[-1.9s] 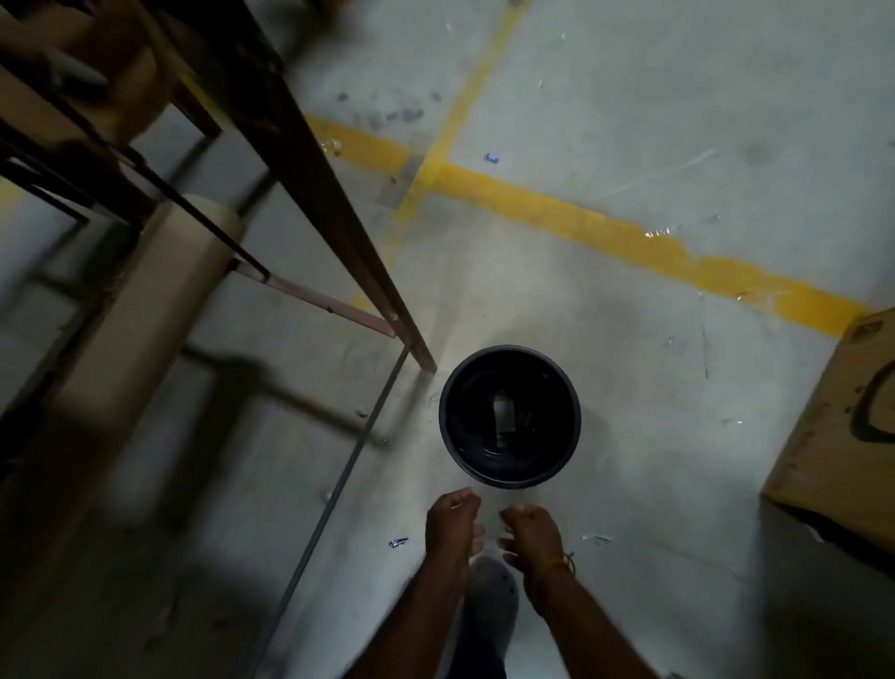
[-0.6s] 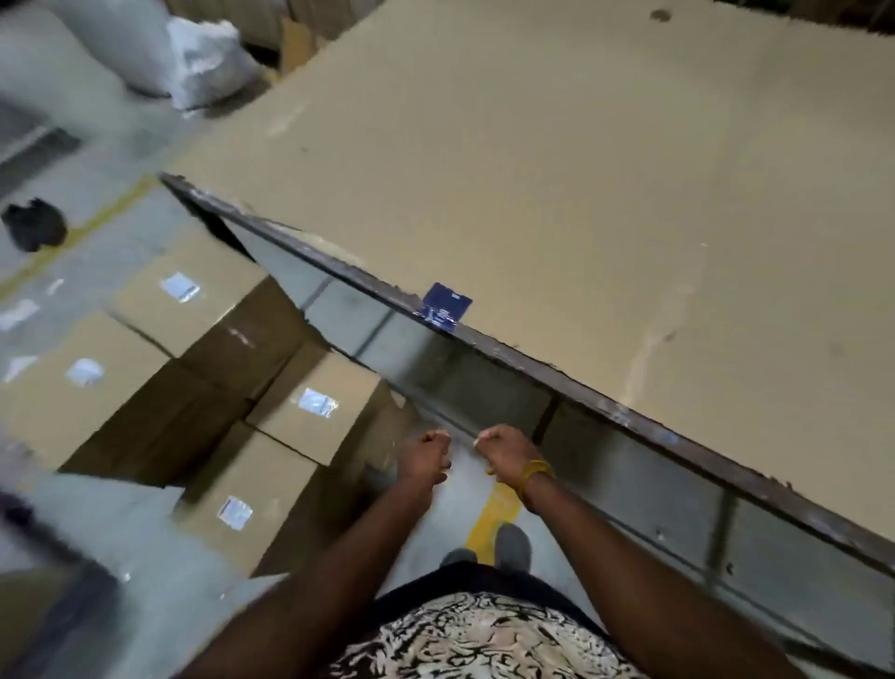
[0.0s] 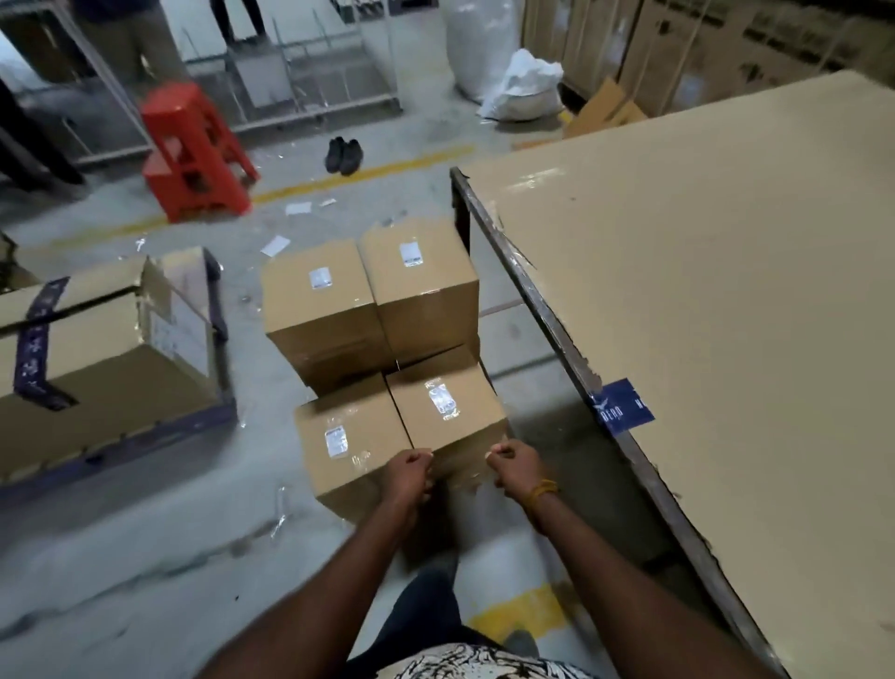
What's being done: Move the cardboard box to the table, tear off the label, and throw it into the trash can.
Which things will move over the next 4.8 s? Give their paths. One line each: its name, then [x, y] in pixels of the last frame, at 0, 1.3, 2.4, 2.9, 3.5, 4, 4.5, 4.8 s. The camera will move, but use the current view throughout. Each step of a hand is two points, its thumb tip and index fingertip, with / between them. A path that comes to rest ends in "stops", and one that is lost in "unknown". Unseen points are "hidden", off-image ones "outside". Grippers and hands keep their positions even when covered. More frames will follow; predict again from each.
small cardboard box: [447, 412] [441, 401] [433, 377] [471, 341] outside outside outside outside
white barcode label: [443, 400] [443, 403] [430, 375] [464, 322] outside outside outside outside
left hand: [427, 460]/[436, 461] [427, 403]/[409, 401] [396, 402]/[367, 389] [398, 367]/[365, 315] outside/[874, 498] outside outside outside
right hand: [488, 459]/[488, 459] [466, 403]/[483, 378] [469, 379]/[480, 349] [536, 373]/[565, 319] outside outside outside outside

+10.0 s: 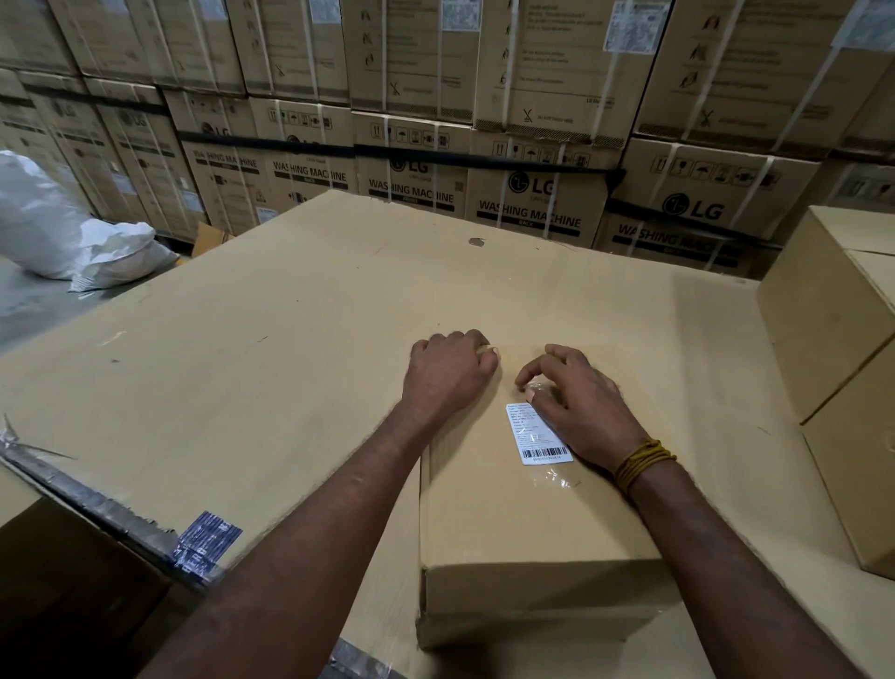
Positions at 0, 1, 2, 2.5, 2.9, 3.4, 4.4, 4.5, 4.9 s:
right hand: [532, 390]/[517, 378] [530, 395]/[533, 379] [521, 398]/[512, 385] [522, 400]/[525, 382] [531, 399]/[532, 376] [539, 392]/[539, 389] [547, 388]/[538, 375] [546, 391]/[535, 377] [542, 387]/[537, 383]

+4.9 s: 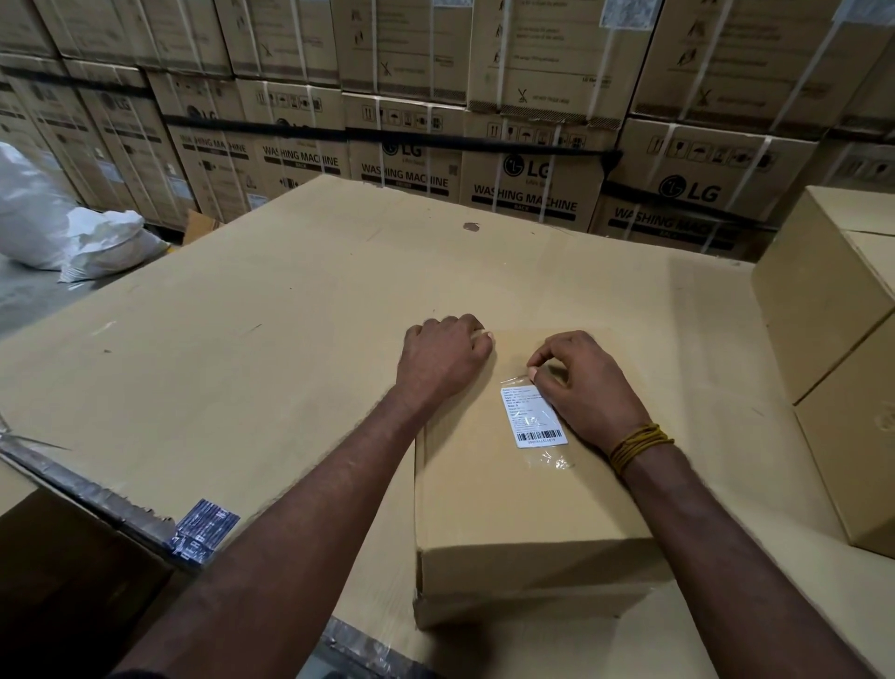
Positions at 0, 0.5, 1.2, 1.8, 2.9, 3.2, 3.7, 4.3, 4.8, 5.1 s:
white barcode label: [533, 417] [534, 417] [541, 410] [546, 407] [498, 330] [498, 331] [481, 322] [485, 327] stops
left hand: [482, 332]/[474, 331] [483, 332]/[473, 330] [498, 319]/[506, 331] [548, 397]/[535, 402] [492, 329]/[495, 333] [490, 328]/[498, 335] [474, 317]/[471, 291] [477, 323]/[493, 317] stops
right hand: [537, 371]/[532, 368] [539, 359]/[536, 364] [554, 342]/[550, 352] [557, 336]/[553, 344] [532, 381]/[523, 355] [508, 458]/[525, 394] [480, 424]/[503, 368] [482, 435]/[510, 378] [472, 417]/[503, 367] [479, 476]/[500, 405]

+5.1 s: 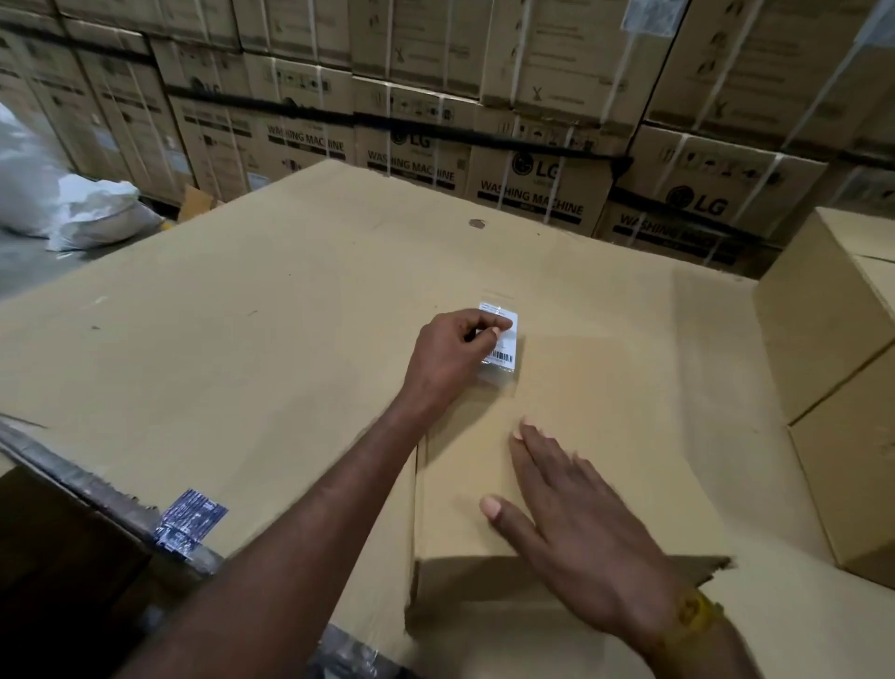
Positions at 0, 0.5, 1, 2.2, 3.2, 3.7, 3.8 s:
right hand: [491, 492]/[511, 415] [496, 517]/[514, 425] [498, 519]/[521, 427] [502, 481]/[528, 410] [499, 510]/[528, 421] [483, 510]/[513, 422] [488, 507]/[509, 420]

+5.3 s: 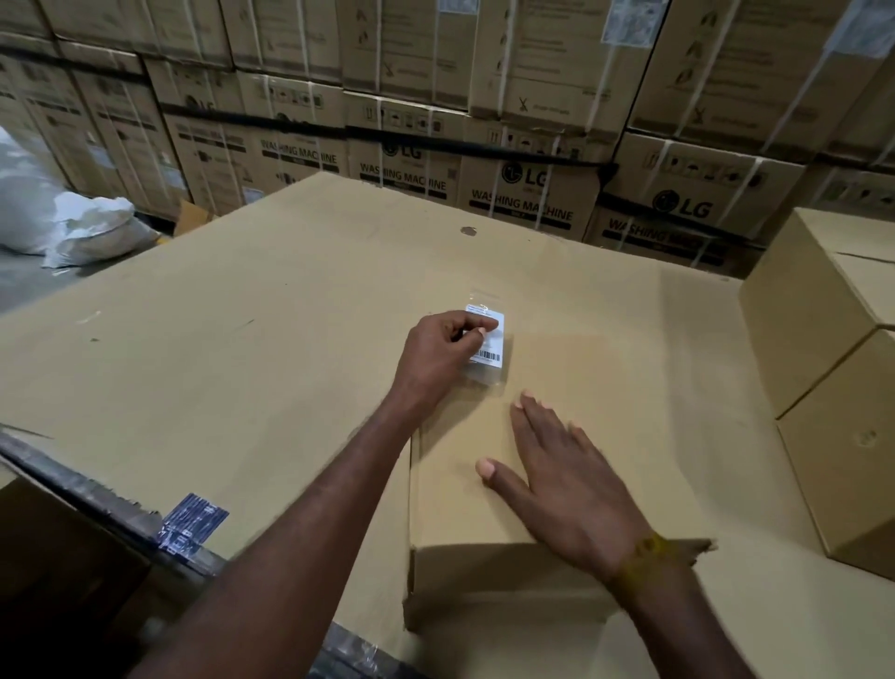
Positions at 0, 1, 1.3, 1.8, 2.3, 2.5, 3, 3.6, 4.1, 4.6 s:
small cardboard box: [536, 477] [536, 477] [536, 477] [536, 477] [533, 476] [544, 485] [626, 625] outside outside outside
white barcode label: [484, 336] [484, 336] [484, 337] [483, 336] [467, 328] [471, 401] [553, 526] outside outside outside
left hand: [478, 332]/[494, 325] [477, 331]/[494, 325] [477, 331]/[493, 325] [478, 332]/[493, 327] [460, 327]/[477, 317] [464, 401]/[482, 389] [542, 519]/[566, 511] outside outside outside
right hand: [484, 458]/[513, 395] [475, 425]/[502, 373] [467, 490]/[466, 416] [484, 458]/[487, 389] [620, 450]/[643, 416] [643, 478]/[662, 442] [773, 655]/[788, 604] outside outside outside

